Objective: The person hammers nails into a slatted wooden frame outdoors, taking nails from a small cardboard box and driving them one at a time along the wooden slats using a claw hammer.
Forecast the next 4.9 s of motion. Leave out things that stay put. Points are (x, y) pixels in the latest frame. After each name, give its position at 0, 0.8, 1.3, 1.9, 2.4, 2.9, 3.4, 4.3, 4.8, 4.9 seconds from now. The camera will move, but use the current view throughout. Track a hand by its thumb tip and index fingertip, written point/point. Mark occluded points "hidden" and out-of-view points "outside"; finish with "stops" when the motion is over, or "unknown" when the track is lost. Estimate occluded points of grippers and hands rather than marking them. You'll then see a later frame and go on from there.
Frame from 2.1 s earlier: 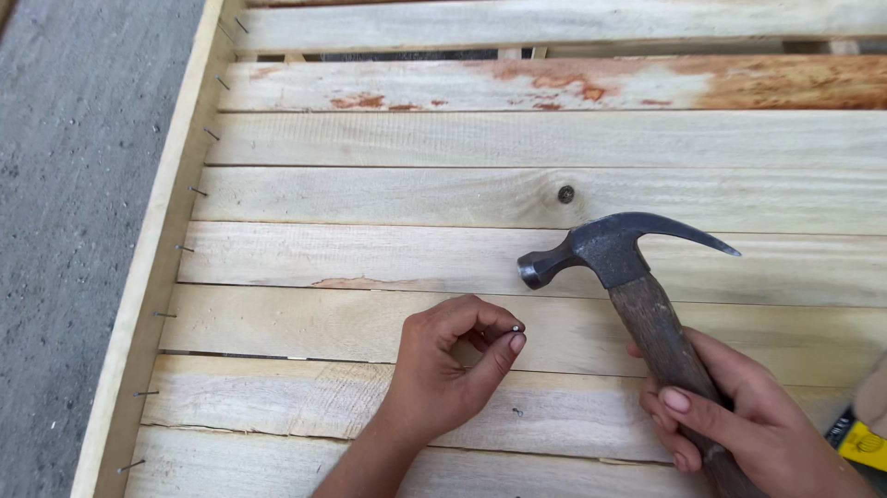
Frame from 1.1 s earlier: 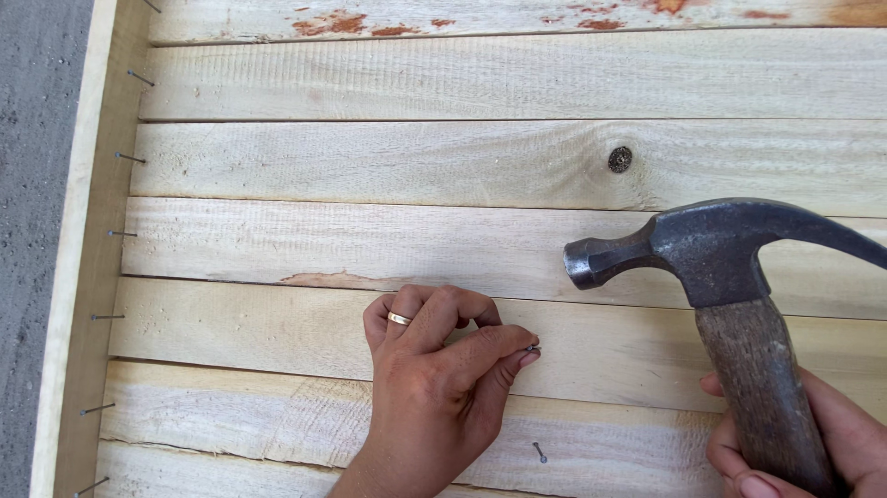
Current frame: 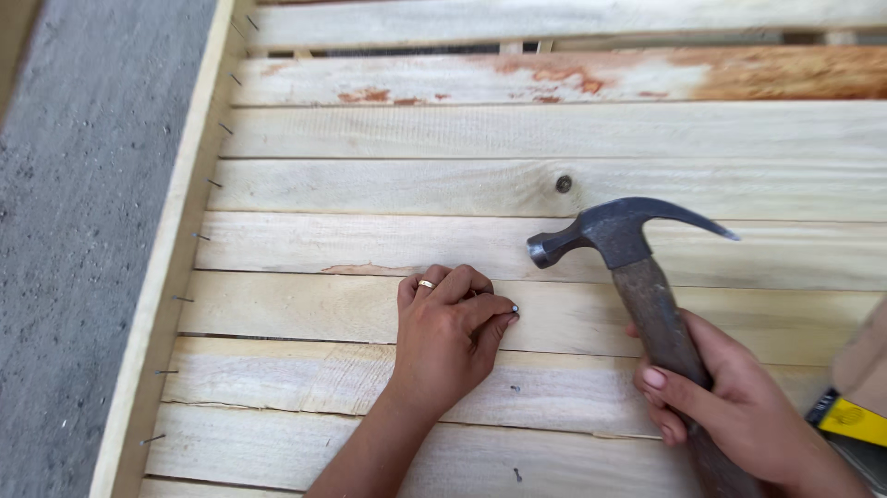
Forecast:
claw hammer with wooden handle: (643, 290) (685, 312) (758, 285) (713, 334) (669, 285) (671, 276) (706, 294) (629, 230) (625, 243) (627, 242)
small steel nail: (514, 310) (522, 290) (521, 308) stops
small steel nail: hidden hidden hidden hidden hidden hidden (680, 345) (512, 234) stops
left hand: (509, 319)/(508, 313) (522, 285)/(523, 278) (462, 245)/(459, 221) (790, 315)/(825, 289) (876, 348)/outside outside (644, 306)/(658, 290) (517, 228)/(514, 210) (518, 236)/(509, 233) (518, 235)/(509, 233)
right hand: (648, 377)/(635, 334) (678, 396)/(680, 383) (724, 366)/(723, 380) (693, 327)/(683, 332) (653, 317)/(655, 294) (657, 299)/(656, 312) (689, 320)/(682, 333) (623, 265)/(605, 267) (613, 294)/(600, 280) (613, 294)/(599, 280)

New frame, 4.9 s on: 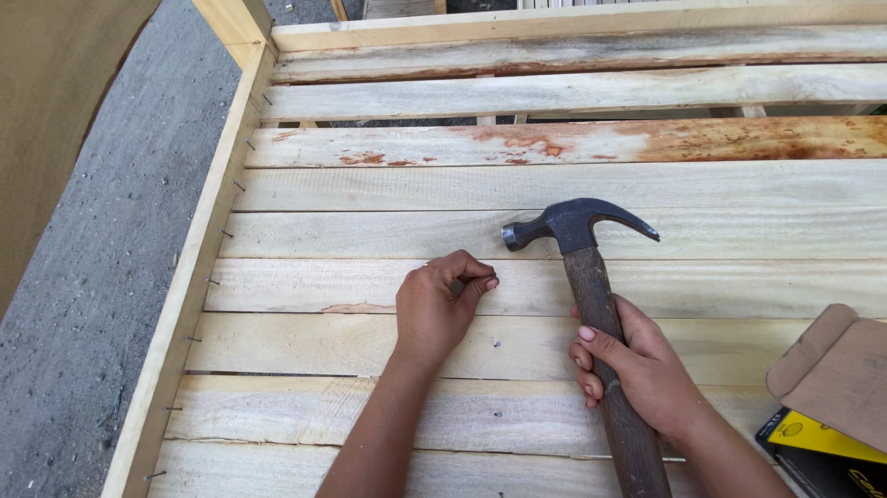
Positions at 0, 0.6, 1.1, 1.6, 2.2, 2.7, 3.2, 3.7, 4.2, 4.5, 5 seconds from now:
claw hammer with wooden handle: (590, 282) (590, 276) (594, 279) (607, 285) (590, 279) (600, 263) (608, 278) (590, 277) (604, 280) (600, 264) (605, 250)
left hand: (496, 277)/(488, 275) (493, 277)/(485, 253) (497, 276)/(478, 243) (506, 278)/(476, 225) (442, 245)/(430, 209) (436, 231)/(425, 200) (561, 198)/(549, 162) (878, 418)/(853, 412) (864, 376)/(856, 370) outside (433, 196)/(439, 174)
right hand: (581, 329)/(570, 317) (582, 323)/(573, 311) (595, 321)/(594, 323) (598, 342)/(605, 331) (586, 330)/(606, 342) (595, 306)/(606, 319) (603, 300)/(593, 317) (584, 308)/(577, 312) (586, 302)/(591, 309) (586, 287)/(581, 290) (586, 267)/(585, 282)

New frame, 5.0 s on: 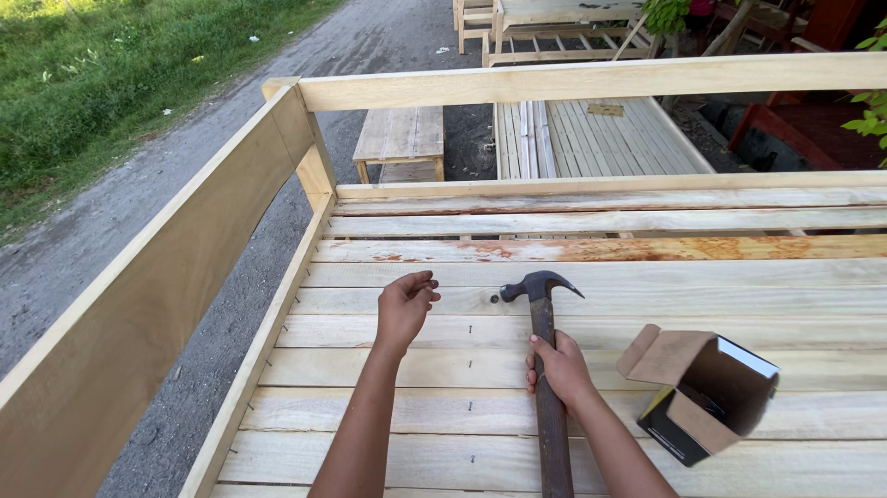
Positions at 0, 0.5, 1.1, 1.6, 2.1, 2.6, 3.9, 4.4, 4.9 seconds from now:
claw hammer with wooden handle: (543, 324) (541, 317) (540, 318) (527, 307) (507, 278) (492, 306) (558, 339) (560, 336) (523, 293)
small steel nail: (430, 290) (468, 289) (467, 297) stops
left hand: (430, 287)/(434, 274) (469, 295)/(469, 290) (467, 300)/(470, 298) (468, 306)/(457, 279) (463, 304)/(448, 275) (440, 303)/(433, 274) (694, 404)/(696, 407) (728, 395)/(730, 391) (444, 273)/(440, 263)
right hand: (532, 335)/(533, 348) (530, 330)/(531, 340) (529, 330)/(530, 341) (522, 327)/(522, 336) (500, 303)/(508, 316) (491, 326)/(503, 338) (544, 353)/(546, 360) (540, 353)/(550, 358) (511, 312)/(514, 316)

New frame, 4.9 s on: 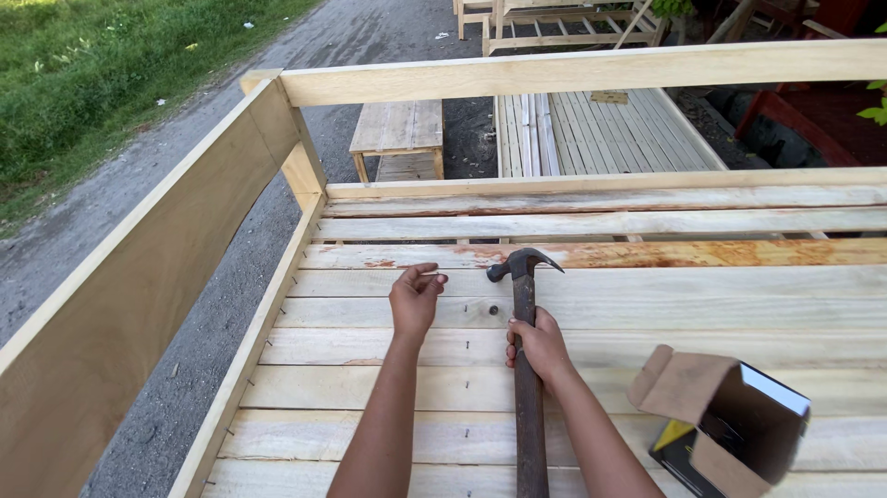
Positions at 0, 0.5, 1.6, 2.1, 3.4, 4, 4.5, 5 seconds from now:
claw hammer with wooden handle: (524, 300) (527, 302) (527, 303) (515, 291) (486, 272) (494, 289) (504, 274) (546, 312)
small steel nail: (434, 275) (462, 273) (461, 281) stops
left hand: (440, 277)/(435, 267) (465, 279)/(463, 278) (464, 285)/(463, 281) (468, 286)/(454, 268) (427, 281)/(418, 262) stops
right hand: (511, 320)/(514, 324) (518, 321)/(514, 315) (517, 321)/(512, 315) (509, 310)/(509, 318) (481, 306)/(488, 286) (489, 310)/(493, 318) (497, 299)/(502, 296) (535, 324)/(536, 338)

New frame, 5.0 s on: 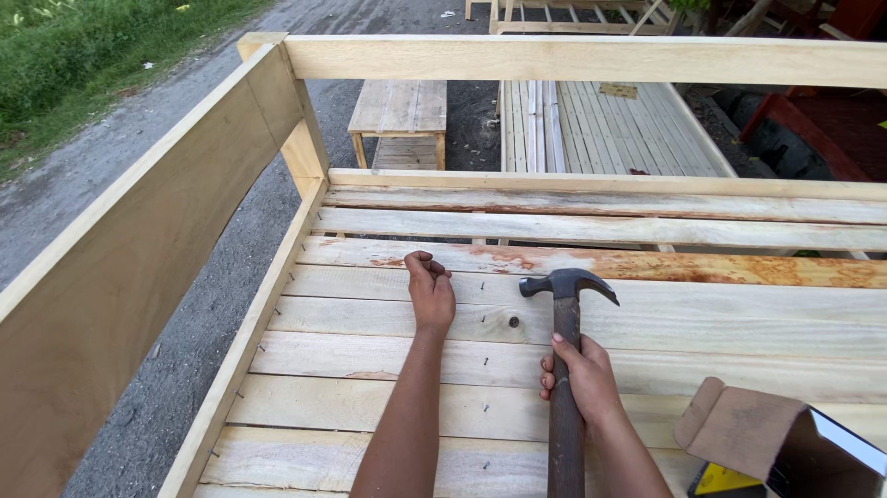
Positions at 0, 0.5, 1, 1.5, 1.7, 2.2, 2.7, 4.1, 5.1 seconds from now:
claw hammer with wooden handle: (567, 322) (570, 344) (557, 343) (545, 339) (546, 335) (547, 333) (550, 317) (548, 307) (503, 265)
small steel nail: hidden hidden hidden hidden hidden hidden (446, 242) (476, 254) (479, 255)
left hand: (438, 279)/(431, 258) (472, 287)/(467, 267) (512, 275)/(512, 250) (728, 483)/(725, 477) (717, 468)/(714, 461) (760, 487)/(746, 464) (445, 243)/(440, 235) (472, 257)/(473, 256) (478, 259)/(463, 235)
right hand: (555, 335)/(554, 349) (551, 360)/(551, 367) (537, 365)/(540, 364) (524, 355)/(528, 359) (524, 352)/(526, 356) (524, 353)/(528, 361) (533, 335)/(536, 339) (536, 323)/(531, 318) (500, 286)/(504, 258)

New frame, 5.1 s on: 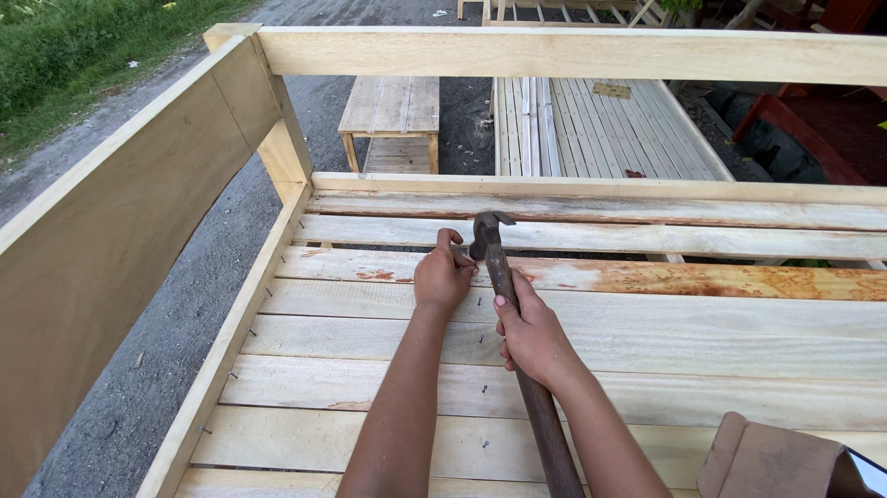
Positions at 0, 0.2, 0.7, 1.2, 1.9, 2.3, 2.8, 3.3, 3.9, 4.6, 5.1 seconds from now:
claw hammer with wooden handle: (500, 277) (510, 267) (512, 267) (525, 271) (548, 337) (528, 330) (513, 341) (517, 335) (537, 359) (559, 352) (559, 358)
small steel nail: hidden hidden hidden hidden hidden hidden hidden hidden (580, 332) (460, 231) (470, 228)
left hand: (473, 268)/(457, 242) (472, 268)/(457, 242) (442, 262)/(437, 233) (451, 255)/(445, 232) (445, 238)/(439, 243) (664, 371)/(666, 362) outside outside/(724, 485) (575, 340)/(581, 324) (464, 234)/(462, 227) (469, 229)/(468, 225)
right hand: (497, 300)/(501, 269) (507, 297)/(510, 264) (511, 291)/(520, 262) (525, 299)/(522, 273) (532, 378)/(546, 342) (510, 382)/(520, 356) (491, 382)/(503, 335) (496, 370)/(502, 333) (521, 378)/(521, 353) (549, 409)/(547, 365) (549, 420)/(547, 375)

